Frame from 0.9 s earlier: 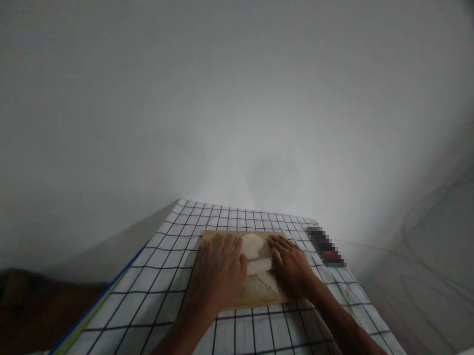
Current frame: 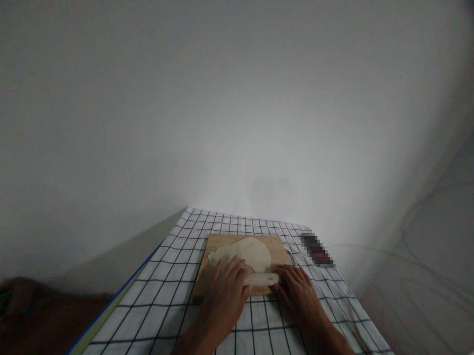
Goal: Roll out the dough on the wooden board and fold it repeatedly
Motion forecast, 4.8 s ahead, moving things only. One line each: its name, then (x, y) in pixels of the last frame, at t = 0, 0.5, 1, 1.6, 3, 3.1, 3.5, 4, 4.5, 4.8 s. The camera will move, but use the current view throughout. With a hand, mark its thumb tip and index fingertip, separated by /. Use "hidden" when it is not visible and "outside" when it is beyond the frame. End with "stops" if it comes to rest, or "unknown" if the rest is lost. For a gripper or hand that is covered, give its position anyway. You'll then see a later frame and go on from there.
light wooden rolling pin: (253, 280) (259, 261) (257, 254) (258, 253) (263, 259) (263, 261) (264, 261) (262, 255) stops
left hand: (249, 286)/(253, 275) (254, 259)/(253, 250) (252, 238)/(250, 235) (254, 231)/(250, 232) (255, 238)/(252, 233) (255, 239)/(252, 233) (255, 238)/(252, 232) (256, 227)/(251, 230) (256, 228)/(251, 231) (255, 232)/(251, 233)
right hand: (277, 285)/(273, 272) (276, 248)/(274, 252) (267, 240)/(263, 241) unknown

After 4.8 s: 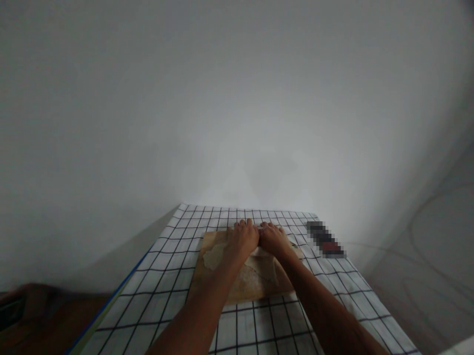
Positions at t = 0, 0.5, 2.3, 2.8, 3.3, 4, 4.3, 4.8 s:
light wooden rolling pin: (265, 251) (266, 258) (266, 250) (263, 259) (263, 247) (278, 229) (276, 228) (270, 231)
flat sheet of pale dough: (247, 259) (247, 259) (247, 259) (247, 259) (247, 259) (256, 257) (240, 265) (248, 258)
left hand: (255, 226)/(252, 226) (254, 234)/(252, 228) (254, 225)/(251, 224) (255, 235)/(253, 228) (241, 238)/(245, 229) (256, 233)/(251, 236) (254, 232)/(241, 243) (263, 235)/(261, 238)
right hand: (259, 234)/(257, 233) (263, 240)/(260, 235) (262, 230)/(260, 226) (265, 239)/(261, 233) (286, 231)/(286, 245) (299, 224)/(293, 241) (297, 223)/(292, 241) (294, 224)/(287, 242)

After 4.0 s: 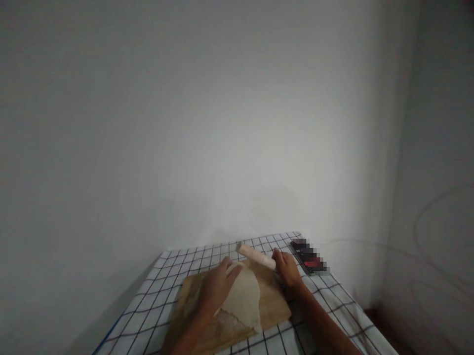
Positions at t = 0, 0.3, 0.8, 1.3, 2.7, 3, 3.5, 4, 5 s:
light wooden rolling pin: (258, 256) (255, 256) (250, 261) (234, 294) (230, 313) (231, 309) (230, 314) (229, 310) (233, 304)
flat sheet of pale dough: (238, 294) (218, 308) (229, 298) (226, 302) stops
left hand: (237, 266)/(234, 271) (232, 266)/(223, 282) (245, 267)/(245, 270) (217, 265)/(222, 261) (231, 276)/(233, 269) (232, 277)/(234, 274) (234, 283)/(237, 272) (232, 277)/(234, 272) (235, 274)/(235, 265)
right hand: (275, 247)/(275, 266) (274, 246)/(274, 266) (271, 248)/(271, 269) (255, 262)/(262, 279) (249, 273)/(255, 290) (249, 274)/(255, 287) (253, 287)/(256, 297) (250, 284)/(256, 294) (250, 280)/(249, 276)

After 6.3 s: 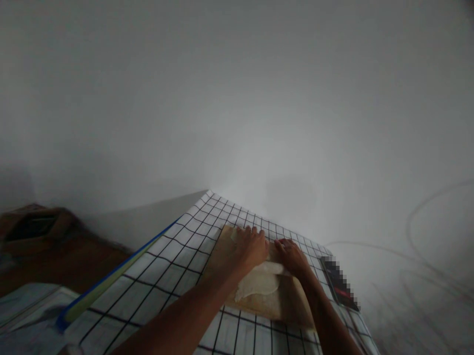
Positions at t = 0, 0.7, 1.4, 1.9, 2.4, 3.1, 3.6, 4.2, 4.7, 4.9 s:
light wooden rolling pin: (261, 266) (262, 273) (262, 265) (260, 263) (264, 266) (265, 266) (265, 265) (270, 268) (269, 261) (266, 257)
left hand: (268, 241)/(263, 239) (273, 249)/(268, 243) (270, 240)/(266, 241) (267, 234)/(264, 237) (273, 241)/(269, 240) (276, 244)/(272, 246) (282, 255)/(276, 257) (275, 256)/(273, 254) (271, 243)/(267, 244) (270, 238)/(268, 240)
right hand: (279, 250)/(274, 245) (287, 277)/(279, 263) (277, 237)/(275, 241) (273, 239)/(272, 234) unknown

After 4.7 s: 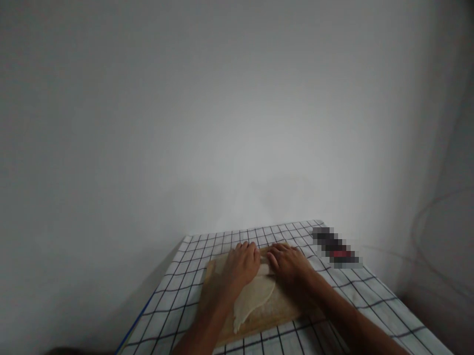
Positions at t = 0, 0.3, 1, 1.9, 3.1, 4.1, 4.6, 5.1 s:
light wooden rolling pin: (262, 269) (260, 267) (262, 259) (265, 262) (265, 272) (261, 275) (258, 267) (265, 269)
left hand: (256, 251)/(256, 254) (255, 247)/(256, 249) (257, 236)/(253, 243) (253, 239)/(251, 242) (252, 261)/(255, 254) (250, 259)/(252, 247) (251, 249)/(251, 245) (253, 253)/(252, 246)
right hand: (270, 255)/(269, 258) (264, 251)/(266, 255) (260, 240)/(263, 244) (258, 241)/(264, 239) (262, 257)/(263, 250) (259, 259)/(256, 254) (259, 245)/(259, 247) (264, 247)/(269, 249)

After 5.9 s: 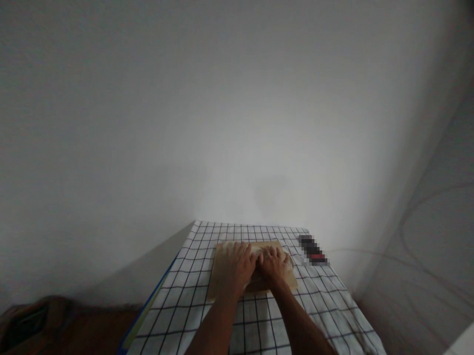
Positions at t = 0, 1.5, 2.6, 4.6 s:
light wooden rolling pin: (256, 268) (255, 248) (258, 260) (252, 245)
left hand: (254, 254)/(252, 246) (251, 226)/(247, 225) (251, 248)/(250, 245) (254, 230)/(249, 236)
right hand: (262, 254)/(264, 250) (264, 228)/(266, 225) (268, 248)/(267, 246) (266, 230)/(266, 232)

